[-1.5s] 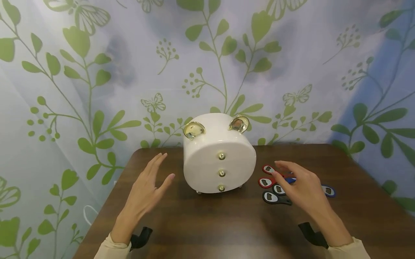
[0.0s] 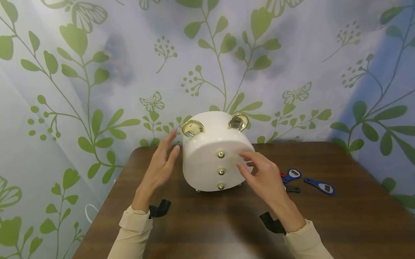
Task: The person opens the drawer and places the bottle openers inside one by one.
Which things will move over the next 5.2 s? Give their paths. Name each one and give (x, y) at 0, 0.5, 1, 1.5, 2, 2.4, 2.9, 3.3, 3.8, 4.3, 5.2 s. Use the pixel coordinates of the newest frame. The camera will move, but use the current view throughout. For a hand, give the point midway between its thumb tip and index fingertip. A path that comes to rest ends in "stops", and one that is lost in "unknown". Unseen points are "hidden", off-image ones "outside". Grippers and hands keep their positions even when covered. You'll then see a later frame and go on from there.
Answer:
left hand: (180, 138) (186, 135) (189, 134) stops
right hand: (241, 161) (232, 161) (225, 163) (224, 161) (223, 157) (222, 156) (222, 155) (222, 157) (223, 159) (225, 162) (227, 168)

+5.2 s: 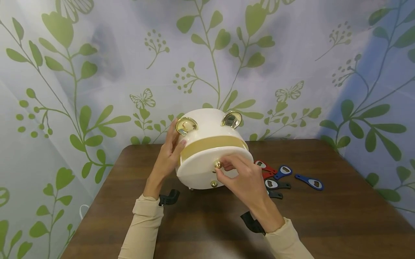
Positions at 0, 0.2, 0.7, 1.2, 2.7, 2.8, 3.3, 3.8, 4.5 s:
right hand: (222, 167) (222, 168) (223, 169) (223, 168) (253, 149) (255, 148) (259, 148) (264, 149) (271, 156)

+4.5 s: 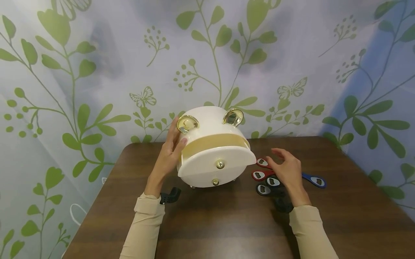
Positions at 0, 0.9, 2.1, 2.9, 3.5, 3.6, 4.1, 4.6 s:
red bottle opener: (266, 164) (266, 164) (266, 165) (266, 165) (269, 164) (269, 163) (269, 159) (268, 151)
right hand: (273, 154) (277, 164) (275, 167) (275, 168) (276, 167) (276, 166) (276, 161) (276, 153)

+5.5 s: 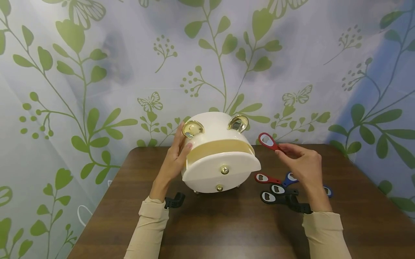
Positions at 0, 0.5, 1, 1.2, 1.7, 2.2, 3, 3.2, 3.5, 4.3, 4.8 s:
red bottle opener: (274, 145) (266, 145) (255, 148) (253, 149) (250, 149) (248, 149) (250, 150) (250, 150) hidden hidden hidden
right hand: (281, 149) (276, 148) (267, 151) (264, 152) (261, 152) (259, 151) (256, 151) (256, 151) (256, 150) (264, 151) (266, 153)

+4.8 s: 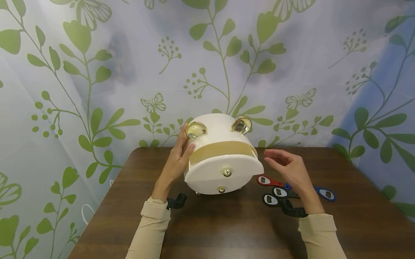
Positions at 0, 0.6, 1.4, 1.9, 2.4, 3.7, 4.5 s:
red bottle opener: (270, 182) (270, 182) (270, 182) (270, 182) (270, 182) (275, 178) (277, 163)
right hand: (269, 156) (270, 163) (276, 172) (279, 178) (281, 183) (280, 179) (286, 165)

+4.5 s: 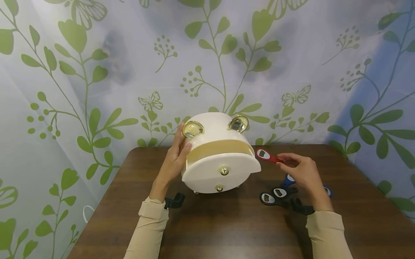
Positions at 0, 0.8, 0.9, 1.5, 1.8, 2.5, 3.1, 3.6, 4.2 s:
red bottle opener: (270, 158) (271, 150) (269, 150) (261, 152) (255, 152) (247, 153) (252, 152) hidden hidden
right hand: (281, 161) (283, 154) (282, 153) (274, 155) (270, 155) (261, 154) stops

